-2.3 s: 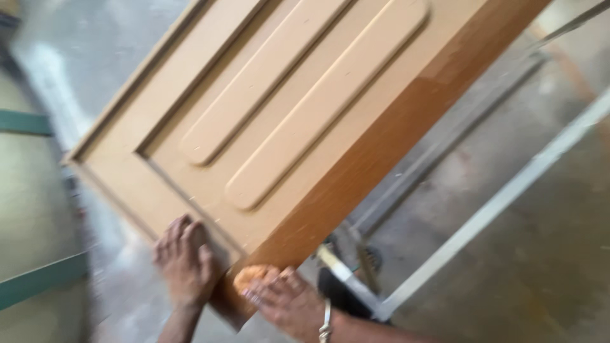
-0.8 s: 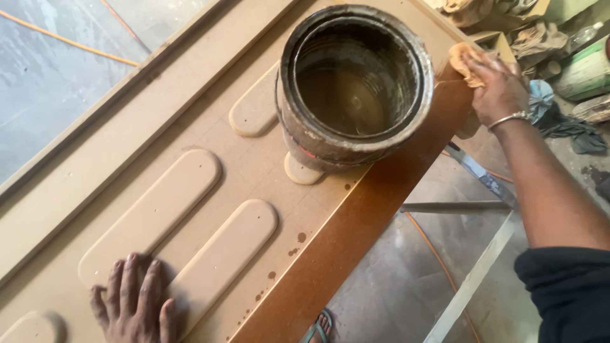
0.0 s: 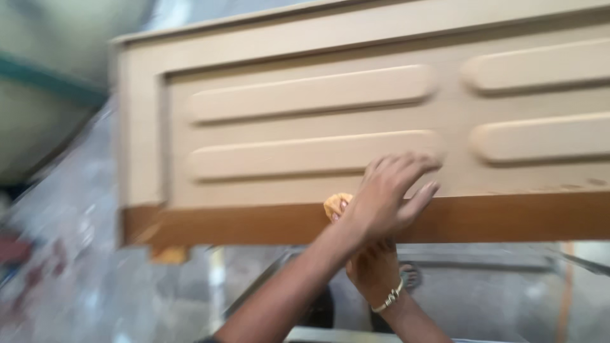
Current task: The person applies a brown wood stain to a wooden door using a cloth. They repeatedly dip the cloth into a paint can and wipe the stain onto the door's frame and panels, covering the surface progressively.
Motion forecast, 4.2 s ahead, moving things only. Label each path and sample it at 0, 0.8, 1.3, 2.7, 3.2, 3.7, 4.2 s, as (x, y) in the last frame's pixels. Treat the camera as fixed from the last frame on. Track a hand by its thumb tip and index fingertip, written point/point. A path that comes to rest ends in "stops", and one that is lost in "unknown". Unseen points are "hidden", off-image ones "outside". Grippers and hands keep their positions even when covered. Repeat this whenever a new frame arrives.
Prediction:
orange staining cloth: (337, 206) (231, 235) outside outside outside outside outside
left hand: (430, 188)/(430, 165) (153, 296)/(153, 279) (474, 316)/(478, 296) outside outside outside outside
right hand: (347, 243)/(339, 221) (234, 279)/(220, 245) outside outside outside outside outside

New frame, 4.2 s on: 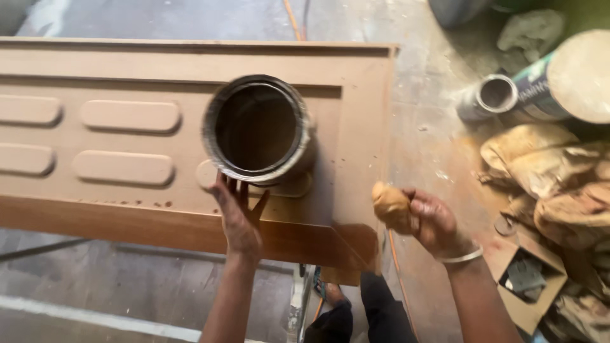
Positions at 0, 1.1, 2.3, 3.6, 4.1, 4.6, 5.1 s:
orange staining cloth: (392, 207) (392, 235) (397, 60) (405, 60) (398, 71) (397, 68) (388, 87)
left hand: (217, 189)/(226, 163) (313, 207)/(307, 194) (347, 153)/(340, 135) stops
right hand: (413, 204)/(396, 193) (394, 249)/(396, 223) (395, 67)/(401, 52) (401, 67)/(410, 56) (396, 70)/(406, 62) (398, 84)/(401, 68) (392, 113)/(400, 86)

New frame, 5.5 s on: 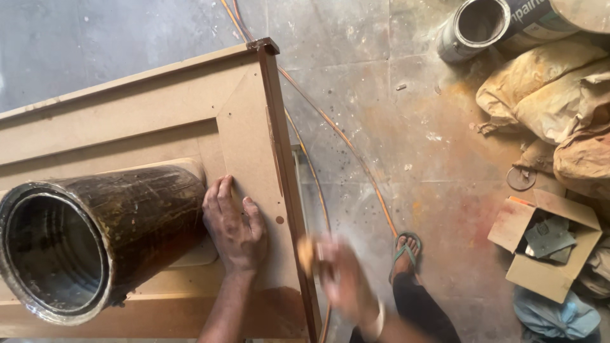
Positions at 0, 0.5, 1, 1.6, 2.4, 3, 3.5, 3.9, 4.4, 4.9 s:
orange staining cloth: (308, 254) (286, 138) (340, 329) (306, 254) (292, 209) (133, 57) (62, 171) (5, 264) (229, 124) (273, 251)
open metal can of stain: (103, 238) (103, 238) (103, 238) (103, 238) (103, 238) (103, 238) (100, 230) (84, 241) (47, 241) (38, 247)
left hand: (246, 201)/(227, 177) (245, 203)/(228, 180) (246, 201)/(230, 180) (244, 202)/(228, 180) (240, 200)/(218, 176) (233, 201)/(210, 186) (101, 286)/(120, 288) (103, 274)/(92, 288) (78, 267)/(83, 268) (133, 319)/(151, 306)
right hand: (324, 261)/(312, 241) (308, 159)/(295, 140) (344, 331)/(343, 318) (320, 266)/(316, 256) (308, 234)/(279, 216) (104, 40)/(121, 48) (141, 234)/(143, 227) outside/(0, 288) (232, 116)/(215, 117) (300, 237)/(275, 265)

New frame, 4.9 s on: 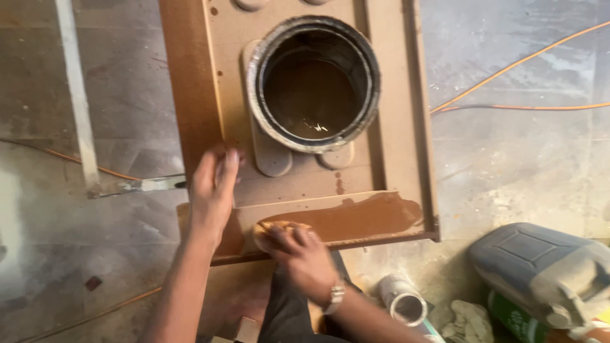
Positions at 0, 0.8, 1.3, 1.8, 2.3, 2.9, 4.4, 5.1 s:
orange staining cloth: (276, 234) (262, 239) (271, 242) (330, 232) (283, 217) (391, 197) (409, 203) (407, 210)
left hand: (236, 156)/(231, 140) (223, 147)/(208, 117) (232, 138)/(215, 107) (223, 136)/(212, 111) (221, 132)/(213, 109) (215, 131)/(210, 106) (171, 179)/(161, 171) (289, 199)/(291, 180)
right hand: (290, 258)/(267, 241) (266, 251)/(240, 242) (282, 263)/(259, 247) (338, 246)/(319, 231) (284, 242)/(275, 210) (393, 215)/(383, 192) (418, 228)/(407, 203) (428, 230)/(399, 208)

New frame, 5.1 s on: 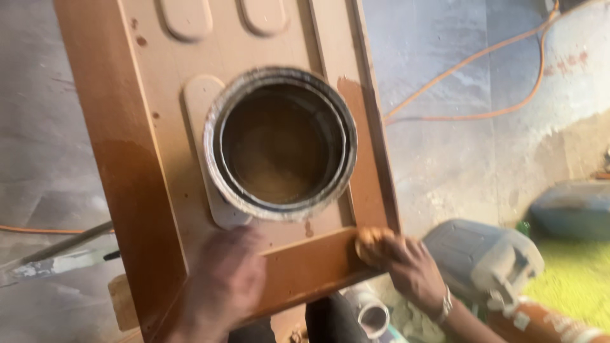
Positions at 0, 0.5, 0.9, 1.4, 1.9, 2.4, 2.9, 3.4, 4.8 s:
orange staining cloth: (374, 245) (337, 55) (375, 244) (361, 203) (337, 132) (377, 122) (392, 169) (413, 246) (411, 250)
open metal can of stain: (279, 146) (279, 146) (279, 146) (284, 146) (285, 150) (264, 150) stops
left hand: (255, 262)/(255, 240) (329, 210)/(326, 185) (321, 213)/(324, 191) (326, 214)/(319, 184) (325, 211)/(320, 183) (337, 206)/(331, 182) (358, 199)/(345, 160) (354, 207)/(342, 180) (353, 211)/(345, 180)
right hand: (396, 262)/(367, 245) (359, 79)/(331, 72) (401, 249)/(381, 227) (276, 134)/(280, 131) (349, 117)/(308, 116) (391, 118)/(371, 105) (401, 167)/(395, 160) (419, 247)/(412, 235) (419, 267)/(417, 248)

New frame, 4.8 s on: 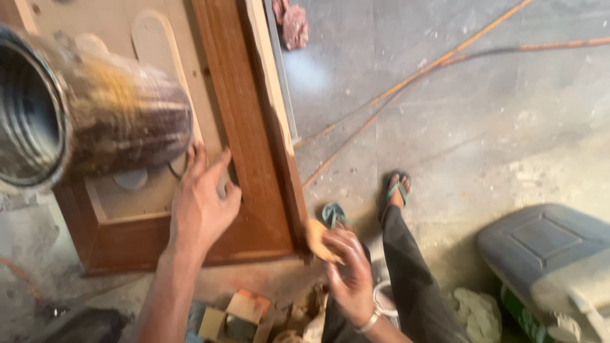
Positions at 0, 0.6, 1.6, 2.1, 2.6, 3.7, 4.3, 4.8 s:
orange staining cloth: (321, 241) (304, 193) (305, 157) (310, 197) (282, 58) outside outside (269, 76)
left hand: (228, 185)/(226, 148) (223, 189)/(225, 147) (225, 186)/(227, 151) (225, 186)/(225, 148) (223, 186)/(226, 150) (231, 180)/(228, 158) outside outside
right hand: (331, 263)/(327, 240) (318, 210)/(310, 189) (322, 176)/(305, 150) (328, 208)/(311, 186) (288, 60)/(285, 56) outside outside (300, 90)/(254, 71)

